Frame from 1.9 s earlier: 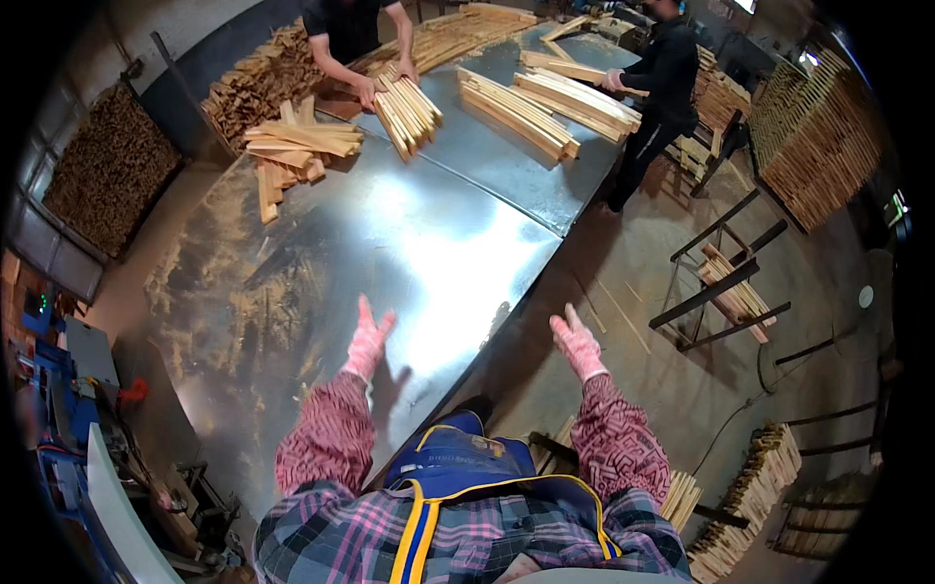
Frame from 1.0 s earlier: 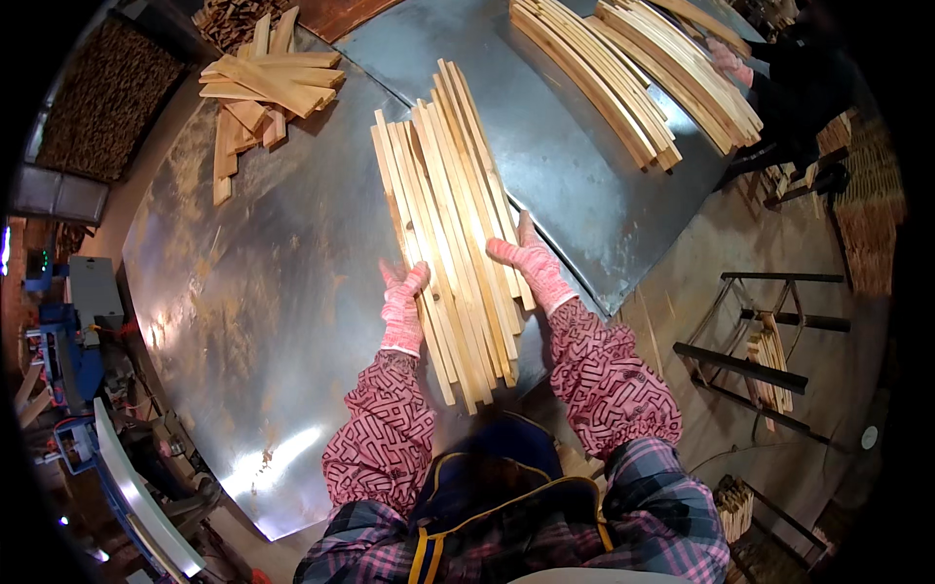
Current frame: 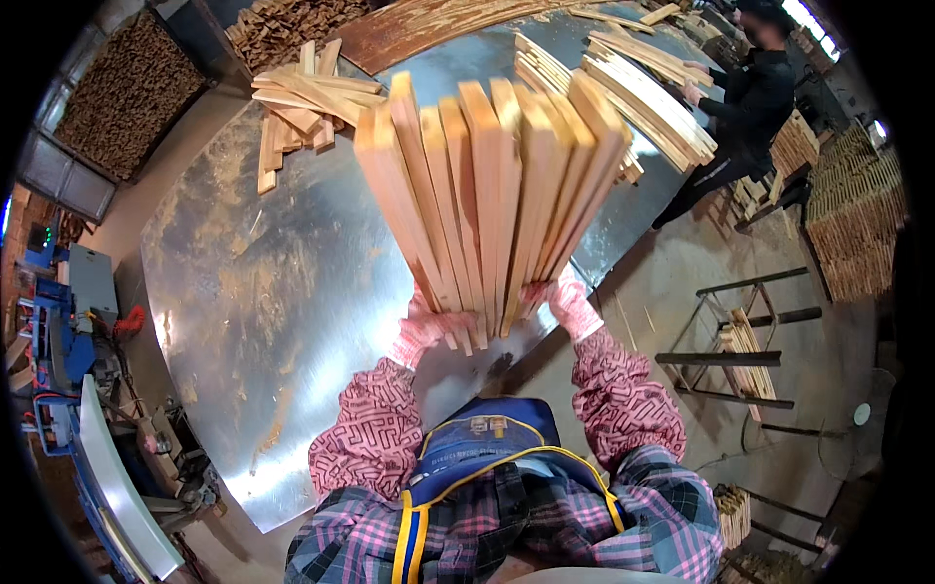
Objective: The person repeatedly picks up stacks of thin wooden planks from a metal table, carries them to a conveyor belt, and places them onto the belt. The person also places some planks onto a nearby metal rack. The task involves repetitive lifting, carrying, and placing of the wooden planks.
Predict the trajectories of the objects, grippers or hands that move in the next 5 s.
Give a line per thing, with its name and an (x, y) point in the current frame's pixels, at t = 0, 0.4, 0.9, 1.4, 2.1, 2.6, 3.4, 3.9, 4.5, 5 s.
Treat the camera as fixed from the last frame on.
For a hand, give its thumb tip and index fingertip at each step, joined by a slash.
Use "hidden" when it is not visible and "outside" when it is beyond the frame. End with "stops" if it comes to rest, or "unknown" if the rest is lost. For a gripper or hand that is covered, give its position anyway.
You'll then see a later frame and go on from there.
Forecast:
large bundle of curved wooden planks: (486, 204) (404, 290) (421, 323) (438, 330) (476, 300) (482, 294) (482, 287) (482, 287) (494, 300) (499, 326)
small bunch of wooden planks: hidden hidden hidden hidden hidden hidden (388, 301) (401, 343) (401, 63) (401, 63)
left hand: (471, 313)/(463, 280) (442, 342)/(435, 321) (403, 347)/(393, 340) (421, 353)/(390, 338) (475, 326)/(444, 314) (483, 320)/(441, 313) (392, 319)/(389, 306) (384, 312)/(392, 304) (479, 249)/(476, 226) (469, 318)/(455, 287)
right hand: (515, 294)/(519, 256) (468, 292)/(488, 260) (499, 297)/(520, 276) (570, 346)/(577, 337) (582, 371)/(590, 364) (590, 371)/(601, 366) (579, 336)/(588, 325) (554, 406)/(546, 400) (465, 335)/(456, 346) (509, 346)/(534, 341)

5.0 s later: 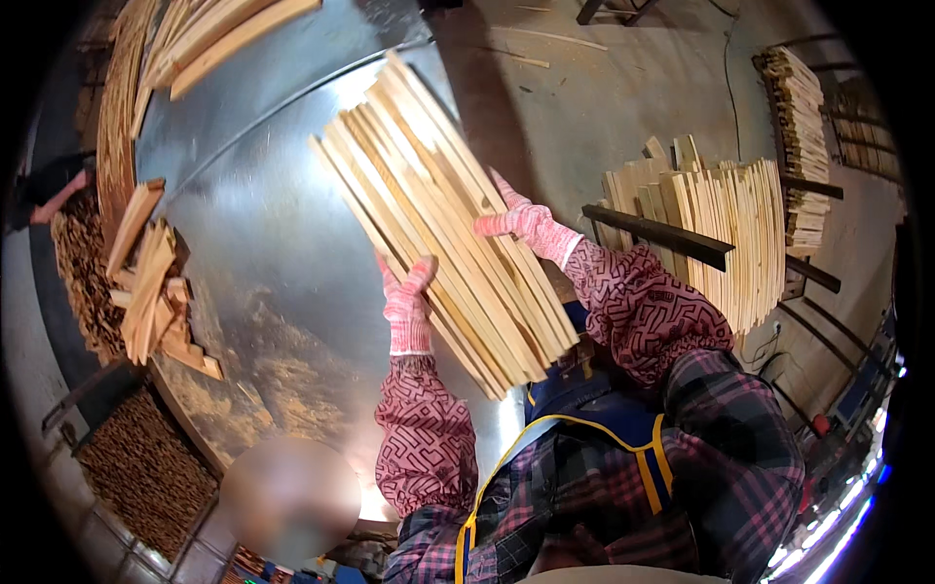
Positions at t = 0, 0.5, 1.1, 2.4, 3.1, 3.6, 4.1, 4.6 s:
large bundle of curved wooden planks: (443, 234) (757, 151) (753, 262) (707, 270) hidden hidden hidden hidden
thin bunch of long wooden planks: hidden hidden hidden hidden (300, 96) (292, 131) (263, 203) (261, 202)
bundle of pale knotty wooden planks: hidden hidden hidden hidden (207, 36) (207, 36) (203, 35) (219, 104)
left hand: (416, 265)/(376, 255) (673, 239)/(662, 222) (735, 303)/(711, 295) (650, 359)/(624, 345) (531, 301)/(502, 279) (411, 248)/(401, 247) (302, 181)/(295, 196) (302, 180)/(297, 192)
right hand: (475, 235)/(487, 184) (800, 215)/(765, 139) (782, 289)/(768, 267) (740, 254)/(741, 261) (645, 96)/(662, 73) (440, 55)/(418, 25) (250, 19)/outside (294, 71)/(278, 47)

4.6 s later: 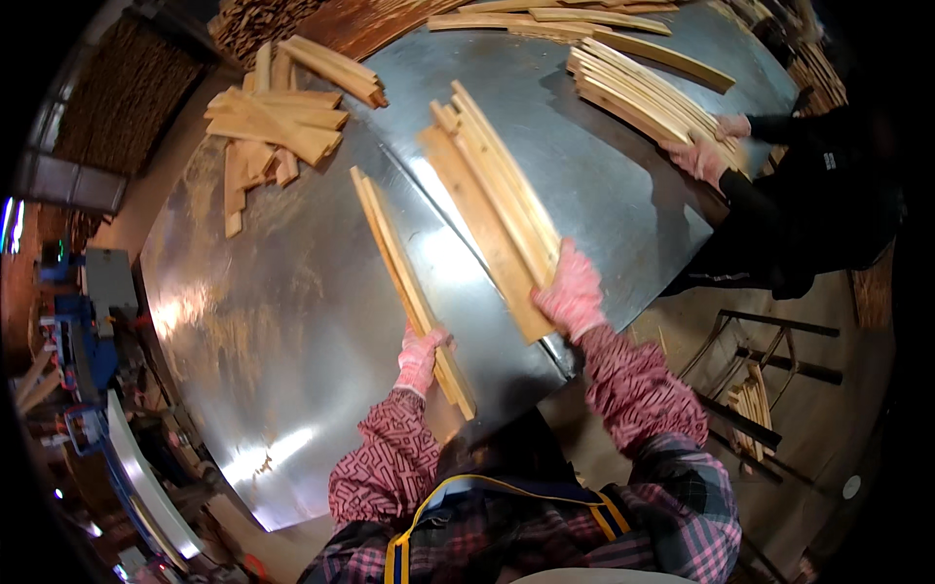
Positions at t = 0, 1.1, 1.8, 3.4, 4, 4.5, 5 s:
thin bunch of long wooden planks: (412, 292) (455, 510) outside outside hidden hidden hidden
bundle of pale knotty wooden planks: (494, 204) (410, 409) stops
single narrow wooden plank: hidden hidden hidden (369, 563) (303, 404) (329, 429) (326, 448)
left hand: (445, 330)/(433, 319) (434, 554)/(442, 500) outside (507, 583)/outside (307, 439)/(281, 426) (323, 443)/(324, 439) (314, 447)/(339, 447)
right hand: (542, 287)/(565, 253) (445, 517)/(478, 471) outside outside/(502, 583) outside/(528, 579) (516, 577)/(530, 572) (507, 572)/(508, 567)

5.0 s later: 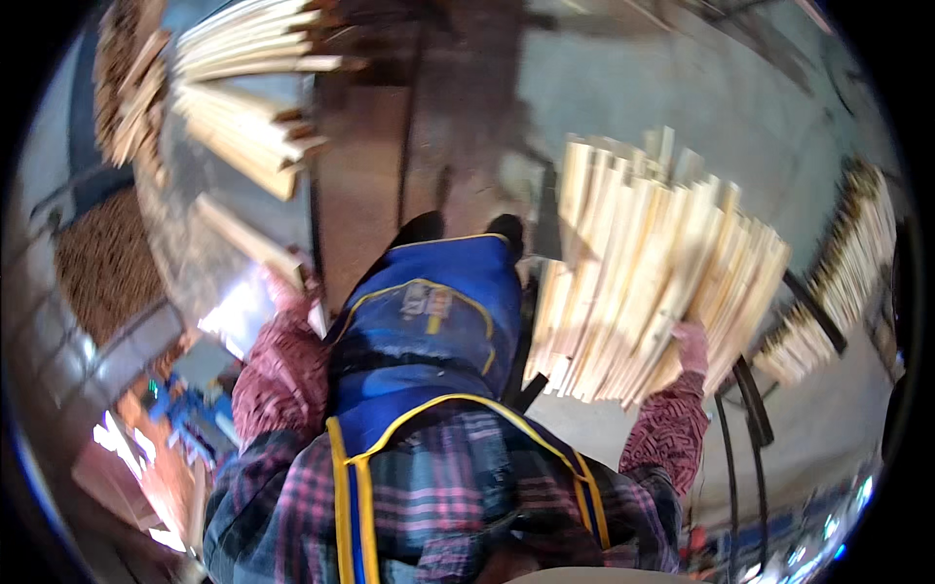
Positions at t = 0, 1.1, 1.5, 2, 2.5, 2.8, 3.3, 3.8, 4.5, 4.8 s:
bundle of pale knotty wooden planks: (248, 134) (248, 134) (248, 134) (248, 134) (248, 134) (248, 134) (255, 57) (229, 112) (174, 166) (221, 77)
single narrow wooden plank: (251, 242) (118, 209) (773, 311) (737, 311) hidden hidden hidden hidden hidden hidden
left hand: (263, 262)/(295, 248) (266, 220)/(300, 242) (370, 170)/(433, 197) (535, 280)/(520, 267) (358, 179)/(362, 169) (288, 159)/(279, 175) (285, 109)/(269, 124) (280, 115)/(282, 135) (238, 116)/(222, 223) (319, 6)/(323, 114)
right hand: (675, 331)/(673, 323) (319, 110)/(301, 7) (722, 312)/(733, 306) (713, 306)/(716, 302) (744, 157)/(766, 150) outside outside (262, 43)/(289, 38) (203, 76)/(199, 110) outside/(220, 45)

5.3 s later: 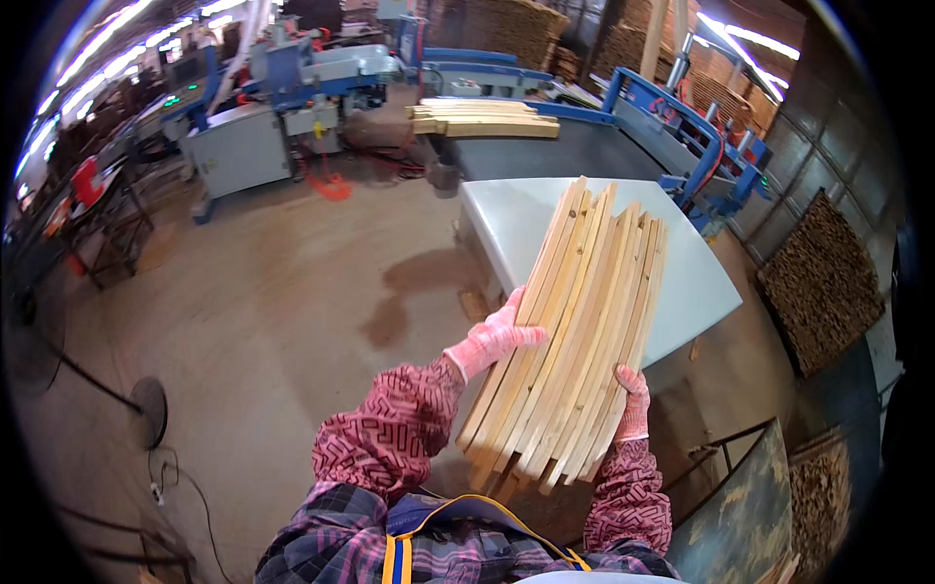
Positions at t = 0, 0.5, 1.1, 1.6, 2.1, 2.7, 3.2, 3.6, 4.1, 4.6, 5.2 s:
bundle of pale knotty wooden planks: (573, 336) (568, 296) (488, 159) (480, 148) (484, 150) (495, 150) hidden hidden hidden hidden hidden
left hand: (550, 334)/(529, 287) (538, 281)/(533, 279) (422, 133)/(424, 138) (405, 146)/(402, 147) (418, 161)/(420, 161) (372, 282)/(385, 280) (476, 462)/(480, 464) (487, 559)/(484, 565) outside outside unknown
right hand: (626, 366)/(615, 348) (628, 330)/(619, 332) (529, 172)/(541, 184) (525, 180)/(533, 190) (496, 182)/(520, 190) (421, 257)/(446, 260) (411, 515)/(429, 533) outside outside unknown

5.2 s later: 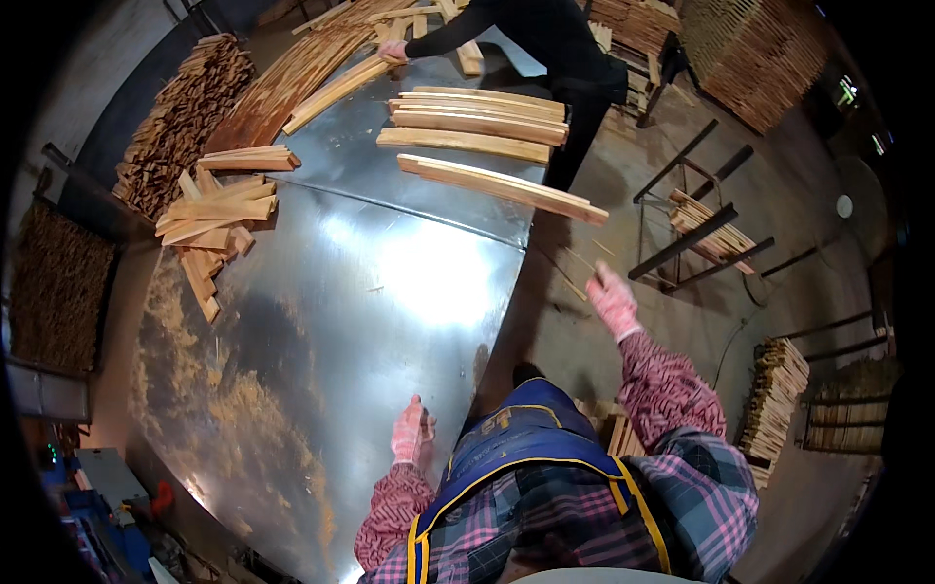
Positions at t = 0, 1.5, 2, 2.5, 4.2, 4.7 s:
few long curved wooden planks: (503, 185) (503, 185) (503, 185) (503, 185) (396, 309) (362, 317)
small stack of curved wooden planks: (479, 112) (468, 135) (467, 129) (372, 203) (385, 344) (360, 355)
wide flat wooden plank: hidden (483, 133) (498, 120) (356, 50) hidden hidden
left hand: (415, 402)/(422, 407) (491, 128)/(441, 138) (459, 123)/(426, 139) (392, 225)/(332, 235) (406, 376)/(412, 371) (434, 391)/(418, 391)
right hand: (586, 284)/(598, 261) (529, 146)/(531, 151) (538, 122)/(535, 135) (389, 57)/(379, 58) (444, 339)/(453, 332) (394, 340)/(395, 336)

